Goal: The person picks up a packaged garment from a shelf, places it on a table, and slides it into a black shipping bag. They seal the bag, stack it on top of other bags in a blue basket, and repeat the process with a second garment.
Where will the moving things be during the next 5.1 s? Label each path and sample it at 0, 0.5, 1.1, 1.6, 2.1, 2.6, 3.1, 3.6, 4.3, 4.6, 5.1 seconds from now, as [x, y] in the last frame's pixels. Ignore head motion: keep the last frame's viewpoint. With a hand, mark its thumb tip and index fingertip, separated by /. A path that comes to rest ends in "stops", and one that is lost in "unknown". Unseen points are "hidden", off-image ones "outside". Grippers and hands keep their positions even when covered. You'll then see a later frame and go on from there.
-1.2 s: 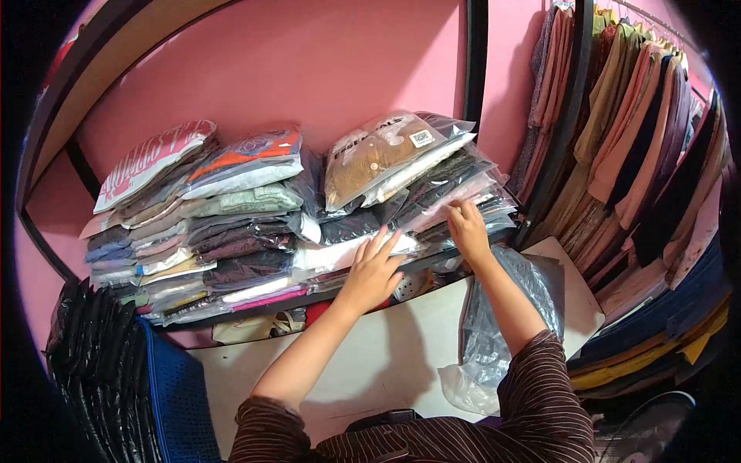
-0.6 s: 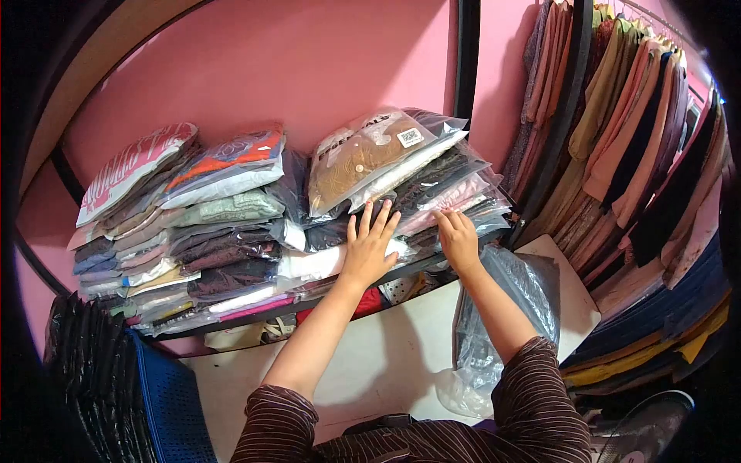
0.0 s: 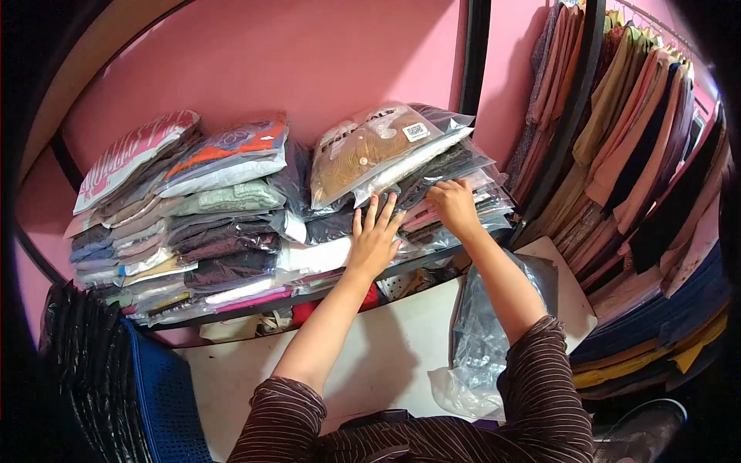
pink garment in clear packaging: [454, 194] [455, 242] [374, 375] [362, 408] [362, 407] [362, 408] [362, 407] [365, 418] [365, 418] [365, 418] [356, 416]
black shipping bag: hidden hidden hidden hidden hidden hidden [448, 444] outside [252, 449] [275, 434] [264, 428]
left hand: [399, 243]/[403, 214] [392, 250]/[403, 220] [352, 422]/[334, 397] [335, 450]/[329, 441] [335, 449]/[329, 442] [335, 451]/[330, 442] [351, 448]/[345, 444] outside/[261, 460] outside [290, 451]/[278, 442] [280, 436]/[246, 423]
right hand: [432, 202]/[432, 201] [459, 298]/[456, 299] [405, 417]/[398, 404] [476, 408]/[478, 399] [480, 361]/[487, 352] [492, 377]/[494, 374] [396, 436]/[400, 438] [258, 439]/[264, 441] [324, 411]/[326, 414] [341, 405]/[343, 407] [349, 400]/[338, 394]

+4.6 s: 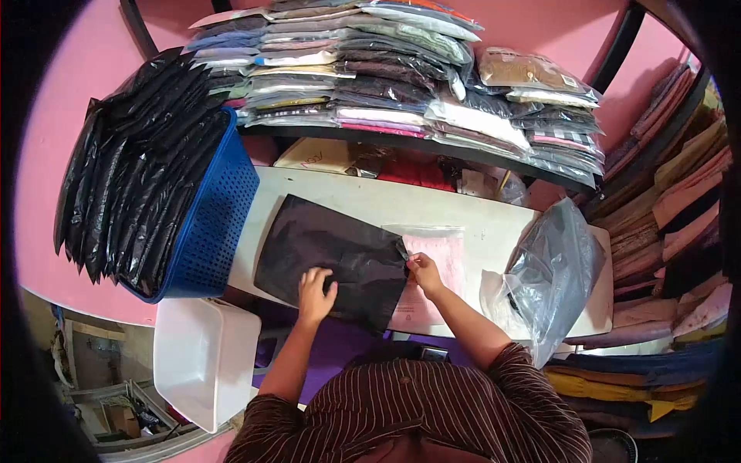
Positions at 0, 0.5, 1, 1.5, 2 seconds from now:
pink garment in clear packaging: [431, 278] [422, 272] [421, 269] [431, 253] [424, 245]
black shipping bag: [331, 262] [311, 260] [307, 255] stops
left hand: [335, 286]/[330, 271] [323, 274]/[294, 250] [365, 271]/[359, 251] [413, 284]/[421, 269] [408, 257]/[403, 245]
right hand: [407, 260]/[408, 262] [420, 256]/[413, 246] [419, 253]/[412, 227] [440, 260]/[450, 231] [443, 271]/[441, 233]

